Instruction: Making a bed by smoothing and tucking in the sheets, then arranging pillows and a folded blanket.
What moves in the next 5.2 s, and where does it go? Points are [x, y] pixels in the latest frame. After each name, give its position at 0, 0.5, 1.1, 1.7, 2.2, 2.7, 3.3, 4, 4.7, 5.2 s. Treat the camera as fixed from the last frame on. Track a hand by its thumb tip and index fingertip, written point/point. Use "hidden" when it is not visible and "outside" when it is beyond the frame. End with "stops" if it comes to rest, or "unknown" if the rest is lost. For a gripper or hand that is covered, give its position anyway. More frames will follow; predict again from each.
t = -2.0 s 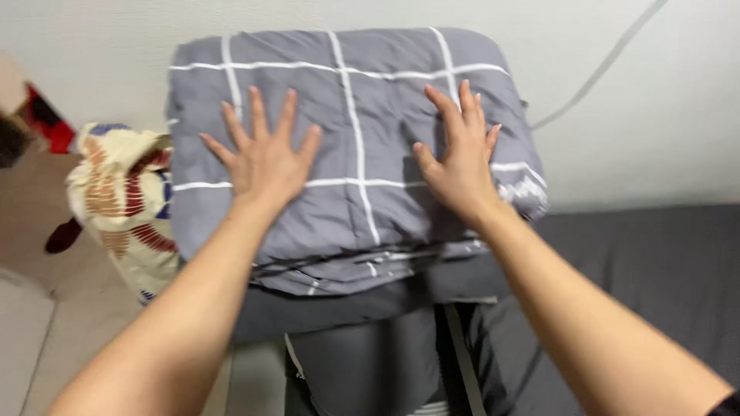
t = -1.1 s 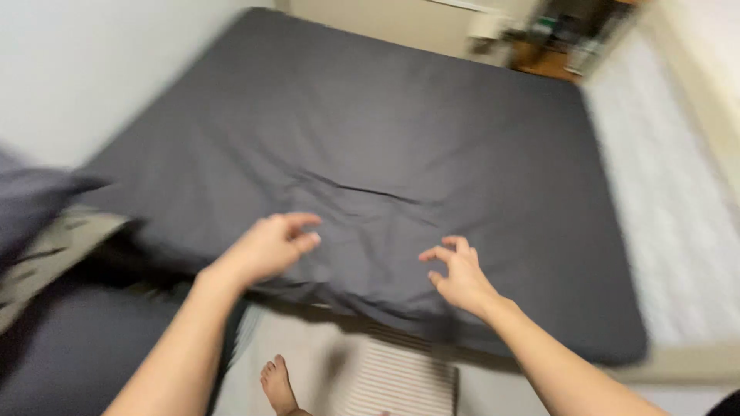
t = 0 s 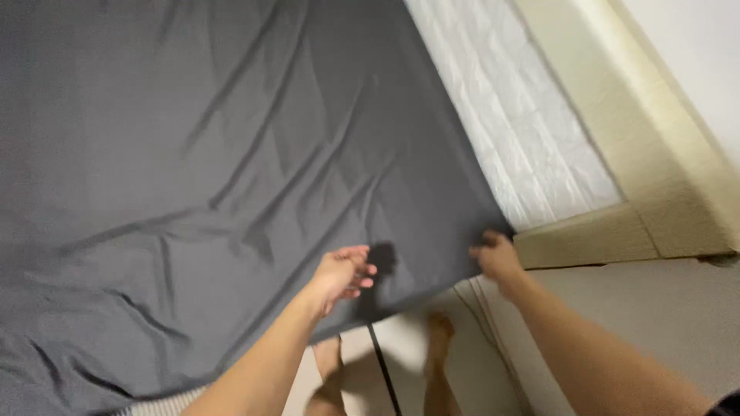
dark gray bed sheet: [220, 173] [302, 187] [296, 195] [299, 197] [302, 199] [275, 202] [237, 204] [221, 203] [208, 197] [205, 188]
left hand: [361, 256]/[369, 252] [329, 269]/[343, 267] [318, 278]/[348, 269] [331, 280]/[356, 267] [351, 275]/[362, 267] [326, 270]/[342, 265] [349, 254]/[366, 271] [270, 235]/[267, 236] [260, 227]/[250, 229] [264, 228]/[253, 229]
right hand: [471, 252]/[484, 238] [456, 221]/[480, 218] [466, 190]/[473, 207] [476, 213]/[453, 225] [460, 219]/[437, 222] [452, 201]/[443, 206] [356, 197]/[346, 204] [369, 211]/[363, 210] [376, 225]/[373, 223] [395, 224]/[391, 225]

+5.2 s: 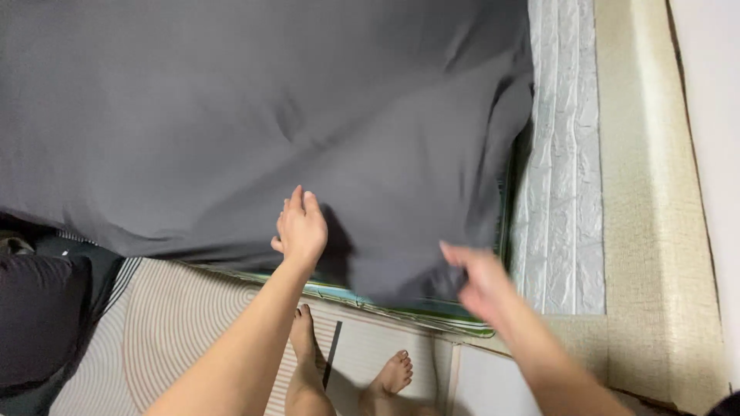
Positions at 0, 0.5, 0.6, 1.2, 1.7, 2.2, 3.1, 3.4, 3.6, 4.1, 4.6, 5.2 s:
dark gray bed sheet: [266, 127] [291, 130] [280, 132] [282, 126] [292, 127] [292, 133] [295, 134] [299, 146] [300, 144] [330, 157] [341, 160] [366, 174]
left hand: [309, 195]/[297, 188] [315, 193]/[301, 185] [315, 197]/[303, 188] [322, 198]/[308, 189] [327, 202]/[314, 193] [329, 209]/[317, 200] [329, 216]/[319, 206] [343, 218]/[337, 213] [363, 242]/[358, 242] [387, 286]/[382, 286] [405, 302]/[401, 292] [378, 258]/[400, 263]
right hand: [451, 254]/[444, 250] [461, 290]/[458, 280] [449, 257]/[444, 246] [450, 266]/[443, 263] [463, 296]/[466, 288] [445, 244]/[443, 241] [438, 222]/[436, 213] [464, 305]/[472, 307] [470, 299]/[471, 299] [535, 261]/[507, 239] [489, 284]/[515, 272] [528, 281]/[544, 282]

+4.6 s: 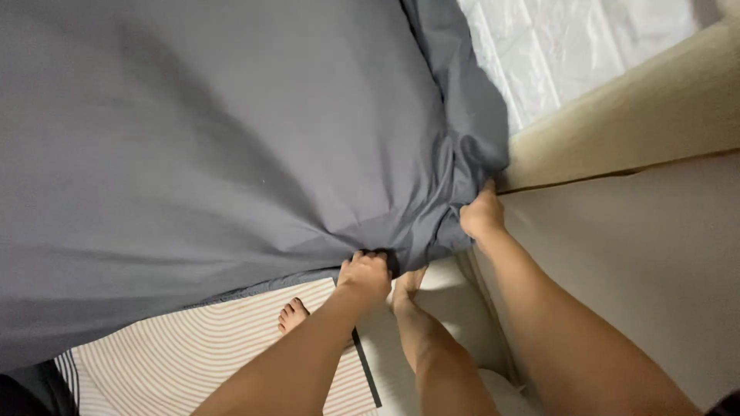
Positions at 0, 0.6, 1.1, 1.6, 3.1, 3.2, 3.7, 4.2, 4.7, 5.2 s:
dark gray bed sheet: [237, 144] [277, 148] [283, 147] [282, 148] [299, 158] [288, 163] [260, 176] [269, 166] [246, 140] [157, 195]
left hand: [388, 271]/[379, 260] [340, 235]/[366, 226] [341, 228]/[367, 212] [336, 227]/[353, 212] [260, 260]/[290, 243] [234, 267]/[265, 249] [173, 290]/[214, 273] [249, 189]/[199, 153] [446, 127]/[428, 77] [372, 327]/[373, 281]
right hand: [468, 207]/[491, 180] [508, 192]/[525, 182] [500, 218]/[531, 177] [467, 215]/[470, 206] [483, 206]/[445, 203] [491, 204]/[453, 202] [549, 178]/[509, 178] [429, 126]/[456, 64] [458, 109]/[492, 88] [414, 144]/[433, 107]

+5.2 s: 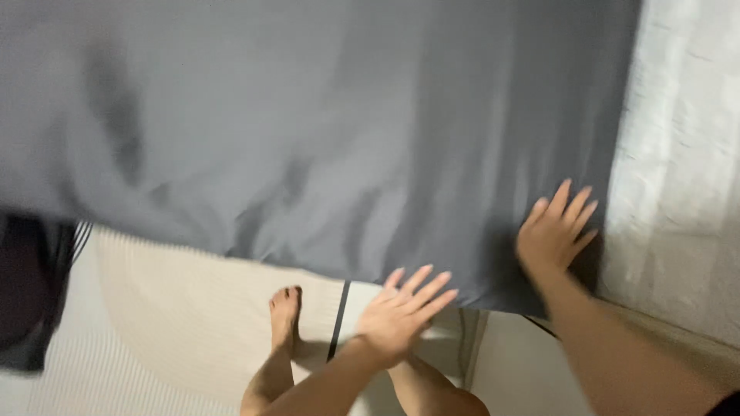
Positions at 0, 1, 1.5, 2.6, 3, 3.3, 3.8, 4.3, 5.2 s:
dark gray bed sheet: [318, 133] [213, 153] [231, 162] [295, 176] [293, 180] [293, 179] [272, 181] [281, 179] [325, 144]
left hand: [425, 326]/[449, 289] [135, 232]/[164, 233] [131, 192]/[175, 191] [290, 238]/[332, 247] [262, 255]/[325, 263] [265, 257]/[324, 265] [262, 250]/[305, 249] [270, 253]/[308, 251] [248, 262]/[262, 264]
right hand: [538, 202]/[571, 181] [232, 260]/[234, 249] [273, 257]/[268, 247] [464, 280]/[450, 260] [482, 298]/[469, 283] [507, 298]/[499, 287] [536, 282]/[521, 277] [534, 309]/[536, 307] [408, 336]/[423, 333]

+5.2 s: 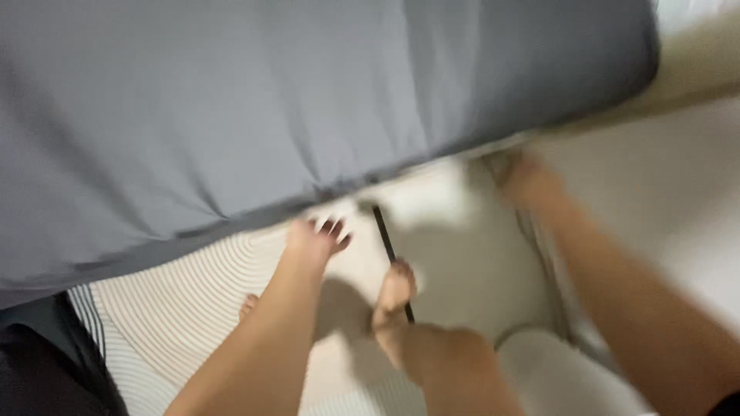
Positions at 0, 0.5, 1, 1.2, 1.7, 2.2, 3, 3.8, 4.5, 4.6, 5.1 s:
dark gray bed sheet: [289, 98] [289, 98] [120, 176] [132, 174] [129, 173] [159, 170] [207, 169] [84, 195] outside outside outside
left hand: [307, 221]/[318, 219] [33, 295]/[90, 266] [42, 288]/[104, 260] [23, 284]/[69, 261] outside/[15, 264] [43, 281]/[70, 259] [60, 287]/[127, 263] outside outside outside outside
right hand: [495, 205]/[504, 197] [250, 281]/[251, 258] [259, 210]/[239, 225] [261, 221]/[245, 228] [281, 209]/[266, 198] [358, 209]/[343, 222] [497, 151]/[472, 152] [69, 307]/[61, 242] outside/[8, 164] outside [48, 271]/[47, 273]

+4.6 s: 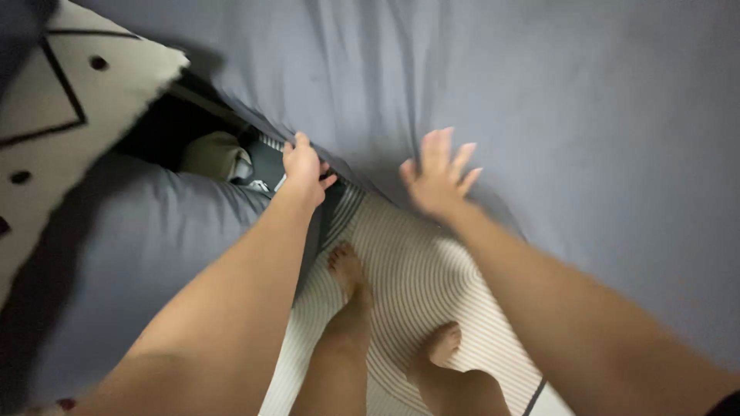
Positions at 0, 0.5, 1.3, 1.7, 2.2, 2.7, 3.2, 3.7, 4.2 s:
dark gray bed sheet: [509, 127] [466, 114] [498, 114] [504, 124] [506, 123] [497, 168] [486, 270] [468, 268] [484, 251]
left hand: [301, 132]/[294, 137] [238, 94]/[280, 103] [246, 48]/[231, 60] [261, 31]/[230, 37] [281, 16]/[248, 13] [239, 49]/[228, 41] [316, 108]/[310, 110] [343, 125]/[342, 140] [283, 87]/[283, 109]
right hand: [403, 164]/[432, 131] [407, 188]/[383, 183] [428, 149]/[426, 136] [385, 93]/[404, 57] [377, 131]/[391, 94] [385, 162]/[400, 129] [422, 112]/[428, 85] [422, 112]/[435, 114] [452, 133]/[469, 98]

